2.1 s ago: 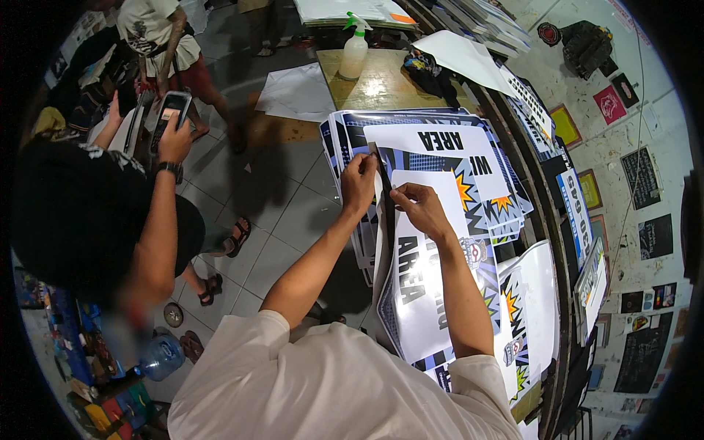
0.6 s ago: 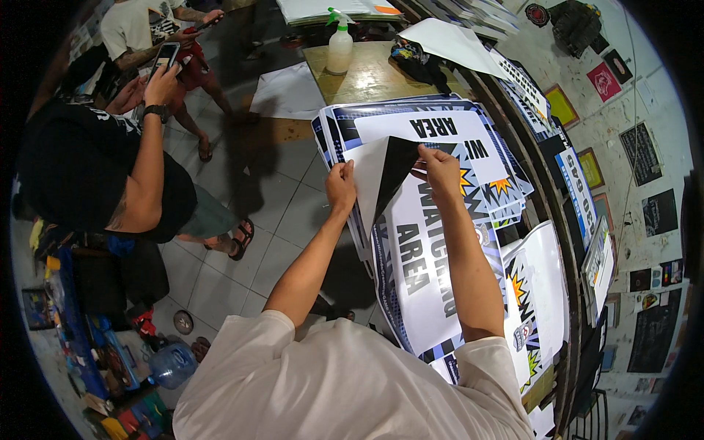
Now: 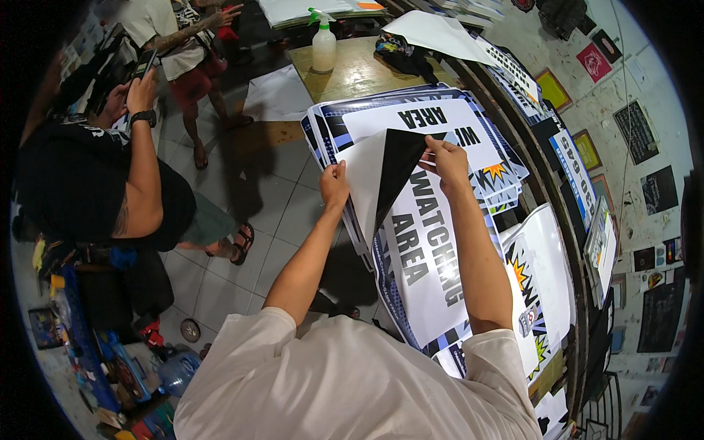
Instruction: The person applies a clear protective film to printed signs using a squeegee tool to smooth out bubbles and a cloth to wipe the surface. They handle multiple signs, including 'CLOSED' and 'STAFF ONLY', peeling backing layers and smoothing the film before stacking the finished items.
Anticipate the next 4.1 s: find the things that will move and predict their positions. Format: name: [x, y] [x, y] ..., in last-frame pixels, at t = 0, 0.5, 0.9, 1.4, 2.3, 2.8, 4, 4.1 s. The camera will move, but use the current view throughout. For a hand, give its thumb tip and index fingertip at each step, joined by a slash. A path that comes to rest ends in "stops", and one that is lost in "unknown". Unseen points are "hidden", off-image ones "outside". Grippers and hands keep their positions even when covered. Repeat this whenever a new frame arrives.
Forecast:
WATCHING AREA sticker sign with white backing: [436, 242] [429, 243] [427, 245] [429, 246] [431, 249] [434, 249] [458, 231] [457, 231]
left hand: [342, 161]/[341, 169] [405, 166]/[380, 161] [399, 176]/[375, 169] [374, 143]/[366, 149] [374, 127]/[366, 136] [375, 126]/[366, 134] [390, 114]/[381, 116] [390, 114]/[381, 115]
right hand: [427, 136]/[423, 147] [410, 130]/[408, 139] [406, 134]/[403, 143] [389, 335]/[408, 314] [388, 333]/[406, 329] [405, 344]/[421, 331] [494, 357]/[497, 355] [495, 357]/[497, 355]

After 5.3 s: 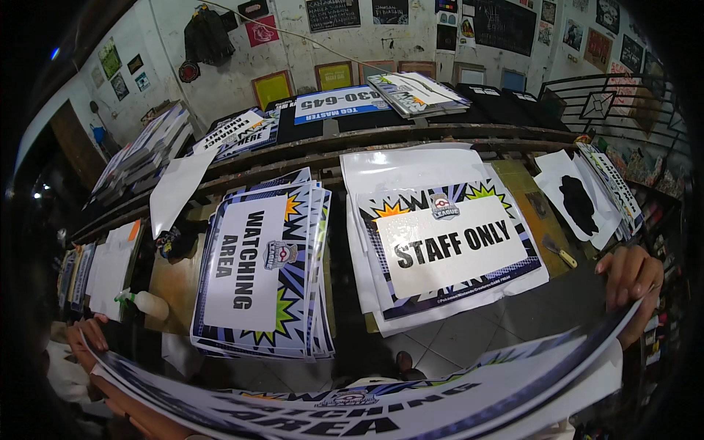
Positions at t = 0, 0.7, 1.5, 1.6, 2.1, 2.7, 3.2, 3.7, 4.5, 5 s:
WATCHING AREA sticker sign with white backing: [352, 416] [455, 425] outside outside [399, 365] [364, 417] [371, 436] [369, 431] outside hidden
left hand: [79, 338]/[86, 344] [92, 372]/[97, 371] [89, 351]/[94, 338] [89, 348]/[95, 334] [101, 310]/[110, 296] [116, 365]/[120, 348] [114, 384]/[114, 364] [113, 386]/[113, 365] unknown
right hand: [633, 311]/[636, 291] [657, 339]/[661, 309] [627, 277]/[617, 288] [629, 258]/[618, 270] [604, 226]/[581, 223] [618, 254]/[600, 249] [622, 253]/[604, 249] [615, 253]/[599, 250] [660, 343]/[653, 342] [660, 309]/[652, 317]

